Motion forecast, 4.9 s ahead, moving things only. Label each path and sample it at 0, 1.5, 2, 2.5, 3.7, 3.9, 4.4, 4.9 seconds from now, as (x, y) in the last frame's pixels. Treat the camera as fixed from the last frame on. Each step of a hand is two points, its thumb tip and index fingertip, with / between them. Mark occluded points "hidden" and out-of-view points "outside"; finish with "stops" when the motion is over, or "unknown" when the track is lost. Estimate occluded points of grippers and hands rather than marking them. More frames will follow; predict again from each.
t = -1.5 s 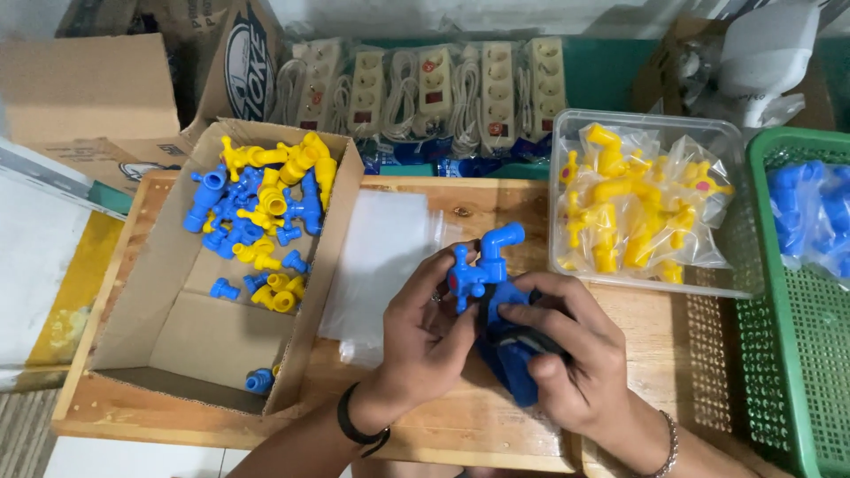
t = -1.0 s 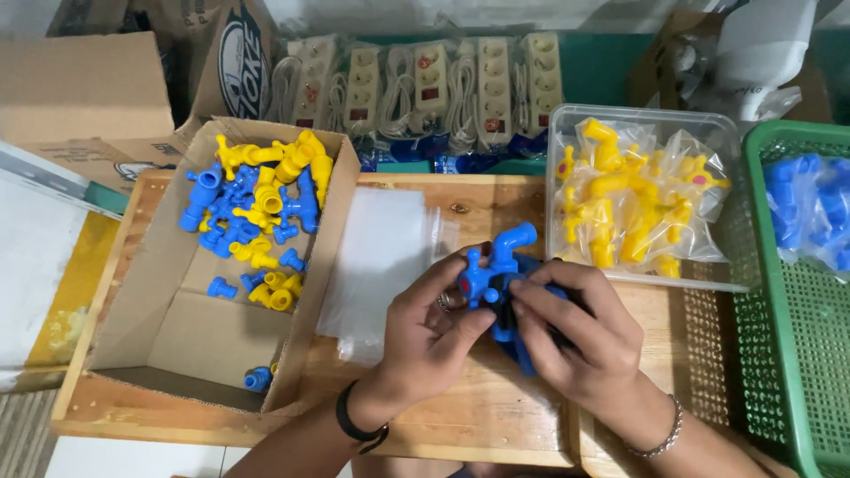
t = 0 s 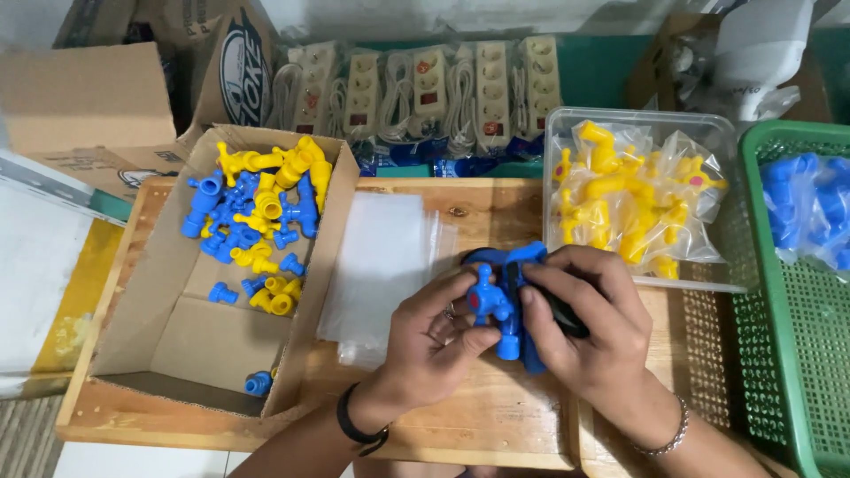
blue plastic tap with red cap: (499, 300) (484, 285) (481, 288) (480, 275) (473, 300) stops
blue and black cloth: (538, 308) (526, 319) (526, 317) (522, 305) (527, 311) (525, 321) (528, 296) (522, 296)
left hand: (492, 336)/(479, 274) (465, 295)/(473, 301) (458, 288)/(483, 286) (469, 298)/(468, 264) (460, 321)/(462, 267) (469, 315)/(471, 275) (456, 318)/(480, 278) (460, 312)/(480, 279)
right hand: (530, 291)/(532, 265) (516, 314)/(514, 284) (493, 336)/(494, 302) (498, 321)/(495, 295) (497, 332)/(495, 303) (507, 322)/(508, 298) (495, 333)/(497, 308) (506, 321)/(503, 296)

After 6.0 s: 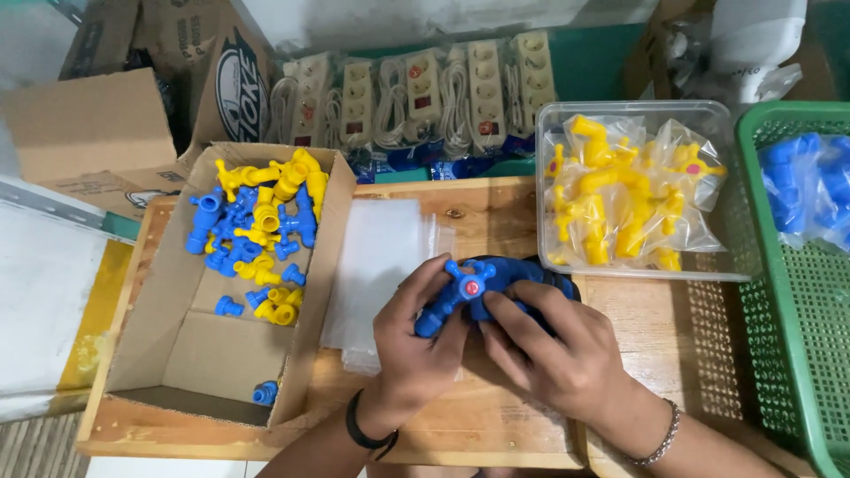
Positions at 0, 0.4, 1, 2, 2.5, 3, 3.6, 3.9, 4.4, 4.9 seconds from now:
blue plastic tap with red cap: (458, 291) (463, 293) (471, 281) (478, 281) (476, 277) (484, 306) (483, 299) (485, 294) (492, 314) (486, 306)
blue and black cloth: (526, 287) (523, 291) (519, 317) (524, 290) (534, 283) (516, 284) (518, 292) (520, 282) (514, 289) (518, 289)
left hand: (465, 302)/(447, 261) (461, 312)/(448, 268) (480, 302)/(471, 263) (473, 308)/(474, 254) (474, 300)/(443, 309) (495, 322)/(479, 279) (488, 313)/(481, 279) (476, 315)/(481, 282) (484, 316)/(494, 303) (486, 325)/(476, 299)
right hand: (485, 325)/(494, 298) (471, 346)/(481, 314) (508, 299)/(511, 280) (504, 310)/(507, 293) (489, 313)/(490, 293) (521, 292)/(525, 274) (510, 301)/(516, 280) (497, 320)/(501, 293) (534, 290)/(539, 271) (508, 317)/(513, 290)

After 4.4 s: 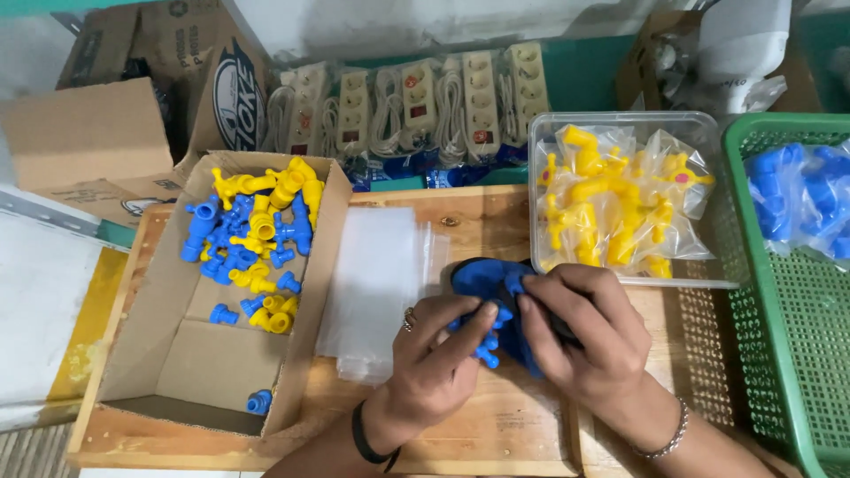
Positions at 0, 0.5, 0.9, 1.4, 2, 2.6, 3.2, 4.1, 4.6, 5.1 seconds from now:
blue plastic tap with red cap: (486, 323) (480, 314) (462, 309) (473, 308) (476, 292) (481, 296) (485, 312) (473, 291) stops
blue and black cloth: (507, 297) (512, 297) (505, 291) (514, 313) (520, 300) (526, 300) (523, 299) (517, 296) (517, 294) (519, 306)
left hand: (478, 324)/(487, 311) (480, 333)/(470, 307) (461, 307)/(461, 290) (453, 309)/(469, 302) (479, 325)/(464, 298) (473, 327)/(468, 302) (469, 322)/(469, 310) (474, 320)/(459, 290) (478, 326)/(468, 297) (457, 307)/(470, 288)
right hand: (527, 299)/(532, 279) (502, 326)/(506, 299) (494, 321)/(490, 296) (508, 318)/(513, 294) (494, 330)/(492, 306) (492, 336)/(492, 310) (517, 299)/(520, 282) (490, 329)/(489, 305) (496, 321)/(500, 301) (501, 328)/(503, 301)

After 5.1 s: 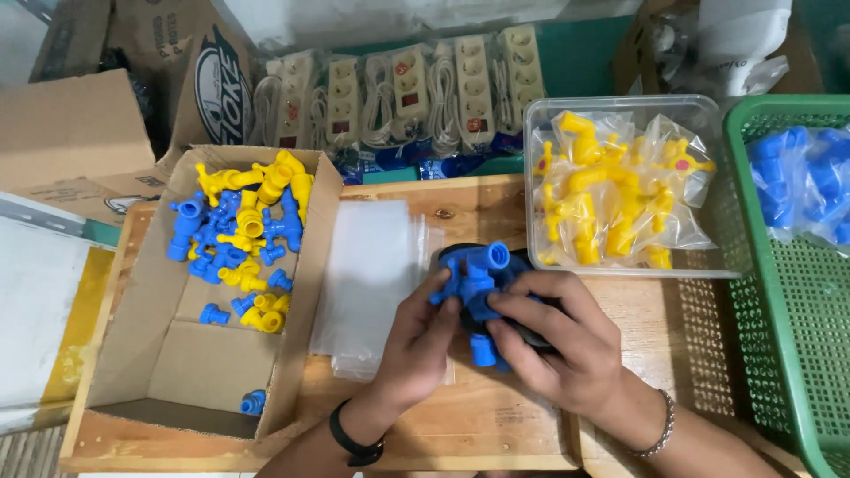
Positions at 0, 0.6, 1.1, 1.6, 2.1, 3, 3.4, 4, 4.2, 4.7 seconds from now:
blue plastic tap with red cap: (474, 288) (472, 301) (463, 307) (466, 293) (465, 291) (457, 293) (442, 272) (441, 281) (440, 287) (443, 304)
blue and black cloth: (515, 303) (521, 309) (515, 319) (508, 323) (514, 325) (514, 334) (505, 327) (502, 323) (504, 346) (500, 340)
left hand: (452, 302)/(465, 283) (444, 295)/(474, 265) (435, 296)/(468, 272) (437, 295)/(458, 295) (464, 310)/(473, 296) (447, 314)/(453, 309) (434, 285)/(448, 307) (459, 304)/(470, 333) (469, 309)/(452, 334) (478, 319)/(451, 333)
right hand: (497, 325)/(499, 298) (503, 315)/(543, 303) (500, 309)/(508, 294) (483, 331)/(487, 310) (492, 315)/(489, 303) (502, 322)/(500, 311) (499, 350)/(502, 324) (499, 336)/(500, 304) (521, 288)/(515, 295) (513, 308)/(501, 288)

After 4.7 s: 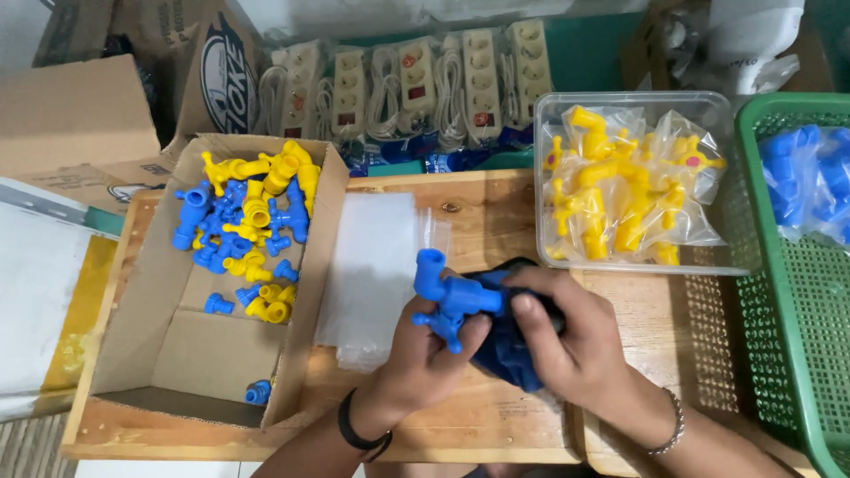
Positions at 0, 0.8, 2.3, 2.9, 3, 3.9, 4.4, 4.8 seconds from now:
blue plastic tap with red cap: (452, 297) (472, 316) (455, 304) (469, 294) (469, 294) (476, 292) (481, 303) (474, 305)
blue and black cloth: (509, 335) (519, 330) (505, 285) (509, 285) (505, 278) (515, 285) (503, 271) (506, 277)
left hand: (486, 314)/(459, 327) (492, 326)/(498, 302) (480, 316)/(453, 261) (452, 319)/(469, 282) (467, 307)/(469, 279) (457, 316)/(484, 282) (476, 308)/(494, 289) (470, 309)/(484, 285)
right hand: (523, 303)/(510, 283) (511, 340)/(527, 293) (495, 327)/(509, 276) (486, 333)/(487, 308) (499, 319)/(501, 293) (497, 334)/(490, 311) (512, 305)/(509, 280) (506, 317)/(501, 288)

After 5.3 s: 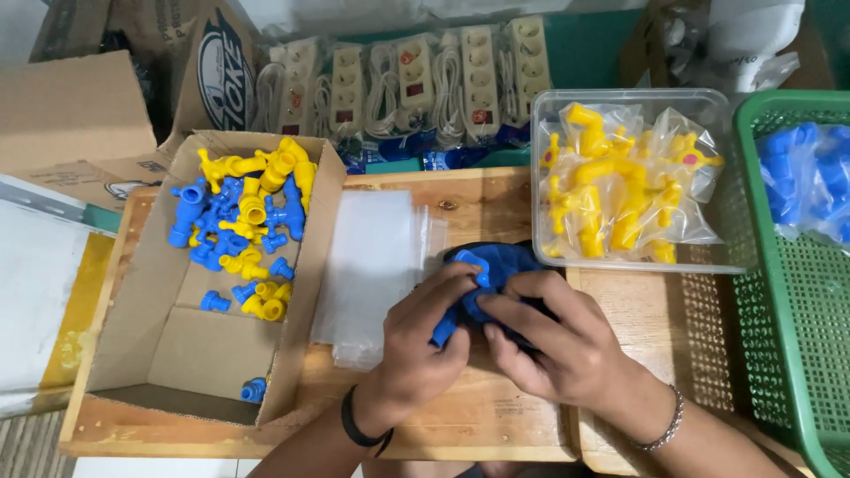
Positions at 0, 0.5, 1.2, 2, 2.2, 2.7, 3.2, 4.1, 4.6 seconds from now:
blue plastic tap with red cap: (466, 295) (460, 291) (454, 288) (462, 290) (467, 294) (467, 288) (479, 299) (484, 302) (484, 308)
blue and black cloth: (505, 281) (515, 280) (515, 280) (518, 276) (509, 265) (522, 271) (528, 322) (533, 321) (521, 286)
left hand: (455, 311)/(475, 282) (453, 309)/(455, 274) (446, 302)/(450, 270) (456, 310)/(460, 274) (475, 310)/(469, 274) (473, 309)/(463, 272) (486, 313)/(481, 286) (488, 316)/(484, 295) (481, 324)/(487, 300)
right hand: (491, 328)/(485, 296) (486, 336)/(485, 310) (488, 319)/(483, 313) (486, 324)/(486, 299) (497, 307)/(498, 284) (482, 326)/(489, 290) (532, 282)/(537, 273) (527, 284)/(538, 267) (518, 325)/(501, 294)

